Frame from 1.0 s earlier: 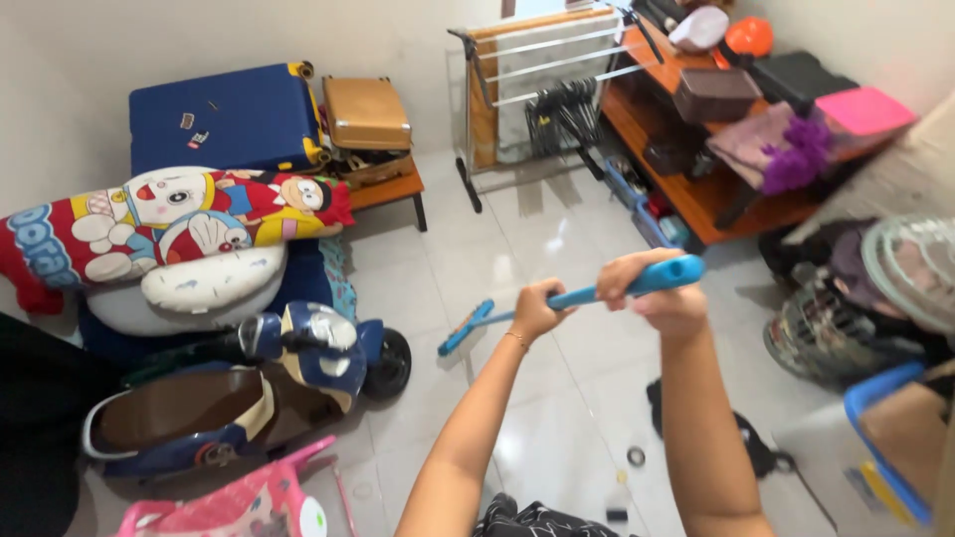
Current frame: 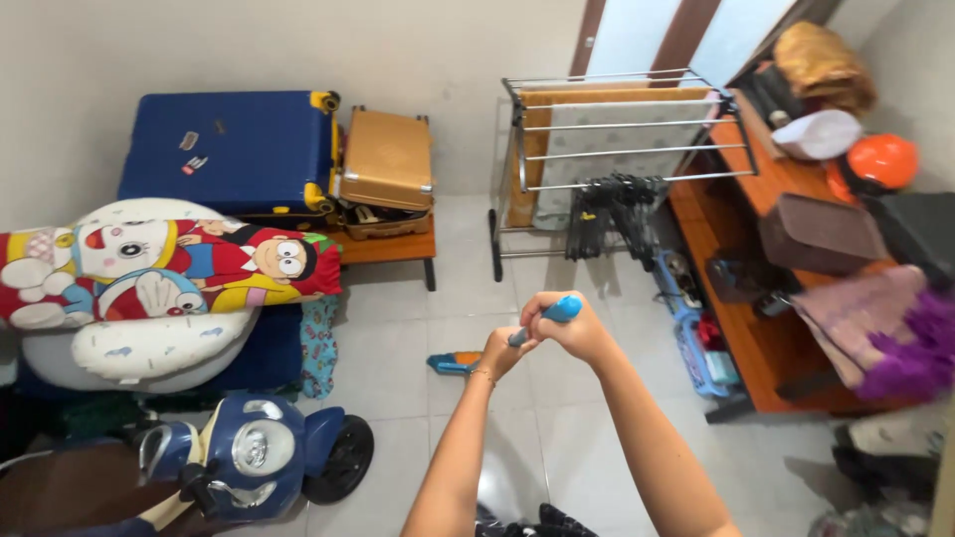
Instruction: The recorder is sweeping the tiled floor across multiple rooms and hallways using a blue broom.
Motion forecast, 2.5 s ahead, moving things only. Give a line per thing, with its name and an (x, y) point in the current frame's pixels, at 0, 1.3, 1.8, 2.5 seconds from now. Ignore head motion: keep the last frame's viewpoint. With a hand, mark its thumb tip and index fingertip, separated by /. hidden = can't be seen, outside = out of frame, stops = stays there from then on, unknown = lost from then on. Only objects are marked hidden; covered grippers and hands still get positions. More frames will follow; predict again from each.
blue broom: (515, 340) (489, 122) (491, 116) (492, 107)
left hand: (536, 342)/(529, 342) (501, 144)/(496, 147) stops
right hand: (540, 327)/(529, 326) (496, 93)/(500, 91) (499, 92)/(496, 88) (502, 50)/(502, 56)

